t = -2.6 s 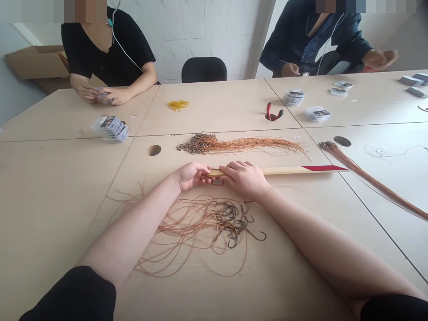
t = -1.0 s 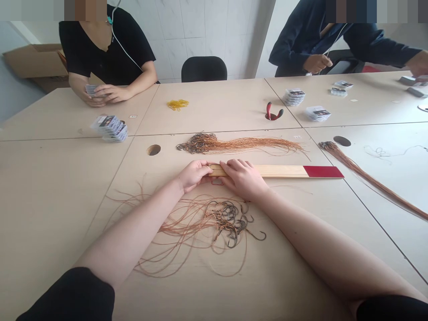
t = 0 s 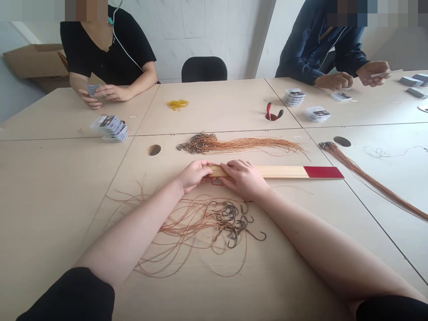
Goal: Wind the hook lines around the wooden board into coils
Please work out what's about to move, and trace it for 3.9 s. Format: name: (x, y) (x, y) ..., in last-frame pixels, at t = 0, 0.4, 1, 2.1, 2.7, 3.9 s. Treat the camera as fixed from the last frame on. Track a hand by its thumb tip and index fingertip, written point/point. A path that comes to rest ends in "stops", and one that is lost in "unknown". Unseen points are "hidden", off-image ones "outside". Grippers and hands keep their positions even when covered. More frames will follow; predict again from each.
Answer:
right hand: (222, 178)/(221, 165) (222, 179)/(221, 166) (222, 179)/(221, 166) (228, 171)/(225, 171) (229, 170)/(226, 167) (231, 172)/(228, 172)

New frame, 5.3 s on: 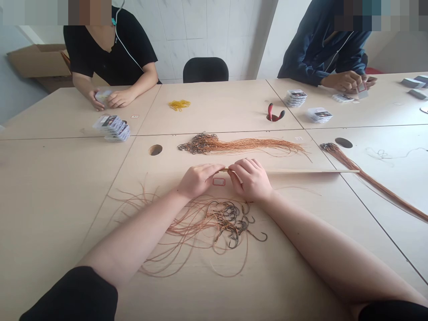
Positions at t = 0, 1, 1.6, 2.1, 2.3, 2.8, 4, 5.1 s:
wooden board with red end: (284, 171) (276, 169) (279, 172) (279, 173) (279, 173) (279, 172) (275, 173) (275, 173)
right hand: (232, 172)/(230, 172) (231, 173)/(222, 167) (231, 172)/(223, 166) (231, 172)/(224, 167) (232, 172)/(224, 168) (231, 173)/(223, 164) (223, 180)/(223, 166) (221, 181)/(223, 167)

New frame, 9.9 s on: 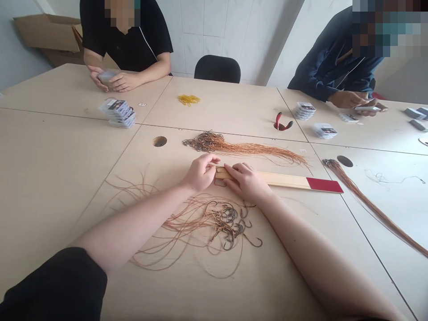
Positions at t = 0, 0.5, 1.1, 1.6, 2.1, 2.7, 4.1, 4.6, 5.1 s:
fishing hook with orange line: (221, 172) (222, 171) (222, 172) (222, 172) (223, 172) (224, 172) (227, 169) (227, 168) (227, 164)
left hand: (216, 166)/(222, 162) (217, 174)/(223, 167) (217, 175)/(222, 173) (216, 173)/(223, 169) (216, 173)/(223, 171) (217, 174)/(224, 172) (221, 175)/(227, 174) (222, 175)/(227, 171) (222, 173)/(227, 166)
right hand: (226, 182)/(224, 167) (227, 181)/(224, 168) (228, 181)/(224, 177) (230, 180)/(223, 172) (230, 178)/(225, 177) (231, 176)/(228, 180) (234, 172)/(231, 173) stops

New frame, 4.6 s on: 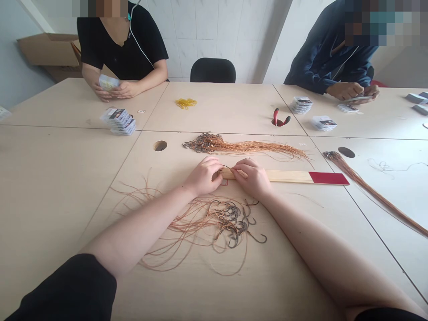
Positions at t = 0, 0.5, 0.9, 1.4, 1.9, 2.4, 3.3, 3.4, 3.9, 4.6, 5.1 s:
fishing hook with orange line: (227, 167) (227, 163) (227, 158) (230, 150) (232, 152) (230, 153) hidden hidden hidden hidden hidden
left hand: (222, 174)/(227, 170) (222, 173)/(226, 165) (220, 167)/(220, 152) (202, 149)/(196, 135) (199, 150)/(195, 141) (197, 149)/(190, 139) (196, 150)/(190, 139) (201, 153)/(198, 139) (221, 177)/(223, 165) (221, 177)/(225, 171) (221, 176)/(226, 171)
right hand: (235, 170)/(231, 171) (236, 170)/(232, 170) (239, 169)/(233, 167) (267, 152)/(263, 148) (264, 156)/(265, 148) (263, 157)/(262, 153) (261, 156)/(260, 149) (254, 159)/(251, 151) (222, 210)/(215, 193) (224, 200)/(221, 202) (220, 211)/(216, 205)

